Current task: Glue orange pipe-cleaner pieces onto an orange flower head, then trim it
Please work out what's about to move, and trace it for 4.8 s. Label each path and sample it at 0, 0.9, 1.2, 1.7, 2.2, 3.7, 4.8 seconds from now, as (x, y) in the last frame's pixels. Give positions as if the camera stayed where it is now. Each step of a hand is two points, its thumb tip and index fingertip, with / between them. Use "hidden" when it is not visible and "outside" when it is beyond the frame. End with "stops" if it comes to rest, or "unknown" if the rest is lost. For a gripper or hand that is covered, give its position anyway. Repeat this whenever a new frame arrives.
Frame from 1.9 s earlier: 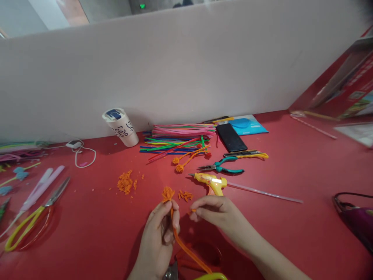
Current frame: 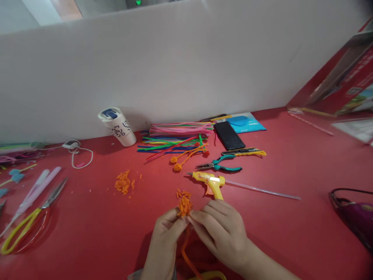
orange pipe-cleaner flower with stem: (185, 207) (184, 217) (184, 217) (182, 215) (183, 215) (186, 210) (181, 200)
left hand: (191, 215)/(194, 211) (185, 220)/(191, 228) (186, 220)/(191, 228) (185, 218)/(191, 227) (182, 220)/(188, 228) (193, 223)/(188, 229) (182, 209)/(185, 219)
right hand: (194, 218)/(191, 221) (191, 225)/(194, 228) (191, 224)/(194, 227) (190, 222)/(191, 224) (189, 222)/(192, 224) (194, 221)/(187, 220) (201, 210)/(197, 210)

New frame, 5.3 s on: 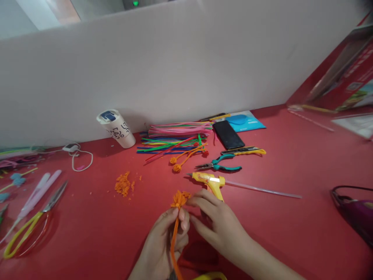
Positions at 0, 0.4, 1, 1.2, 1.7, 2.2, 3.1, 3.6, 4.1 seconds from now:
orange pipe-cleaner flower with stem: (179, 201) (177, 203) (156, 203) (155, 211) (137, 211) (99, 201) (162, 207) (164, 225) (171, 228)
left hand: (180, 209)/(182, 221) (182, 209)/(184, 219) (162, 211)/(166, 214) (159, 224)/(164, 231) (141, 223)/(145, 234) (104, 213)/(108, 217) (165, 218)/(169, 230) (160, 228)/(162, 236) (174, 232)/(175, 237)
right hand: (198, 217)/(185, 208) (188, 225)/(184, 216) (205, 190)/(205, 192) (187, 236)/(170, 198) (205, 215)/(217, 226) (330, 187)/(327, 173) (167, 218)/(179, 216) (263, 198)/(271, 224) unknown

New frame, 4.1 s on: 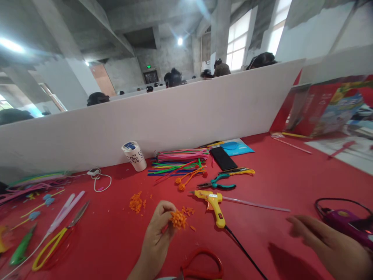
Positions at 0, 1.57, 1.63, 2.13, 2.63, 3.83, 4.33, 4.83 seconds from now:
orange pipe-cleaner flower with stem: (179, 219) (179, 209) (179, 210) (179, 212) (179, 212) (179, 212) (177, 211) (176, 210)
yellow hot glue gun: (212, 199) (210, 207) (209, 209) (207, 215) (206, 214) (207, 217) (206, 216) (204, 216)
left hand: (181, 221)/(182, 227) (180, 217)/(183, 220) (180, 218)/(183, 220) (178, 222)/(182, 218) (179, 222)/(182, 219) (179, 222)/(180, 219) (177, 220)/(179, 218) (176, 221)/(177, 216)

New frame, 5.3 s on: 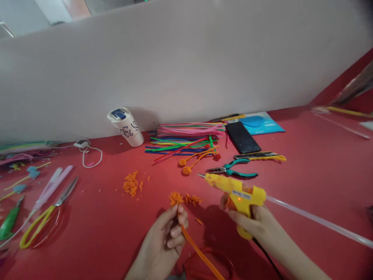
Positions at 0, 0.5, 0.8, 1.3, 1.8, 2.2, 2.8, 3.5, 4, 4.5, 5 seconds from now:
orange pipe-cleaner flower with stem: (177, 200) (175, 196) (177, 197) (179, 200) (190, 206) (192, 210) (191, 215) (195, 220) (189, 220) (190, 223) (190, 225)
yellow hot glue gun: (238, 194) (225, 186) stops
short orange pipe-cleaner piece: hidden hidden hidden hidden (200, 211) (198, 216) (198, 221) (199, 225) (196, 228) (198, 228) (199, 230)
left hand: (176, 209)/(180, 211) (175, 204)/(180, 209) (176, 205)/(183, 209) (179, 208)/(185, 214) (191, 215)/(197, 223) (196, 218)/(199, 227) (197, 223)/(198, 234) (200, 226)/(202, 239) (191, 227)/(199, 236) (191, 226)/(202, 237) (192, 228)/(204, 231)
right hand: (229, 207)/(224, 208) (225, 193)/(234, 204) (202, 204)/(203, 206) (201, 202)/(198, 206) (206, 212)/(202, 216) (206, 220)/(201, 222) (203, 228)/(199, 227) (206, 237)/(200, 233) (199, 234)/(200, 236) (202, 233)/(203, 240) (201, 233)/(203, 238)

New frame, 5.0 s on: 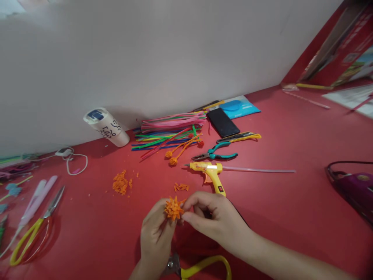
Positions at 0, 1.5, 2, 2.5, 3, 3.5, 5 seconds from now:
orange pipe-cleaner flower with stem: (174, 209) (174, 209) (173, 205) (168, 192) (160, 187) (168, 192) (161, 191)
left hand: (176, 212)/(187, 212) (175, 213)/(184, 217) (174, 209)/(178, 221) (170, 197)/(176, 203) (162, 192)/(168, 195) (170, 198)/(174, 203) (163, 200)/(166, 206)
right hand: (183, 213)/(185, 218) (183, 215)/(183, 220) (186, 204)/(186, 209) (191, 188)/(192, 195) (229, 180)/(219, 169) (203, 188)/(206, 196) unknown

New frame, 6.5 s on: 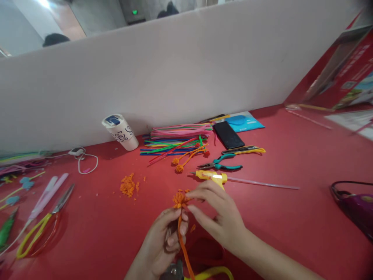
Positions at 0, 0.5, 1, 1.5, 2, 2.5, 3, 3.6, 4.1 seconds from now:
orange pipe-cleaner flower with stem: (180, 201) (179, 213) (180, 222) stops
short orange pipe-cleaner piece: (186, 202) (188, 217) (189, 223) (189, 223) (189, 222) stops
left hand: (181, 211)/(185, 220) (181, 219)/(184, 227) (183, 224)/(182, 236) (181, 224)/(184, 237) (183, 224)/(187, 237) (183, 223)/(186, 236) (183, 224)/(185, 236) (183, 223)/(185, 235) (184, 224)/(188, 235)
right hand: (192, 203)/(186, 202) (191, 218)/(193, 221) (192, 226)/(193, 229) (192, 225)/(192, 228) (192, 222)/(193, 227) (192, 224)/(195, 229) (193, 225)/(193, 227) (192, 222)/(194, 227) (192, 221)/(193, 226)

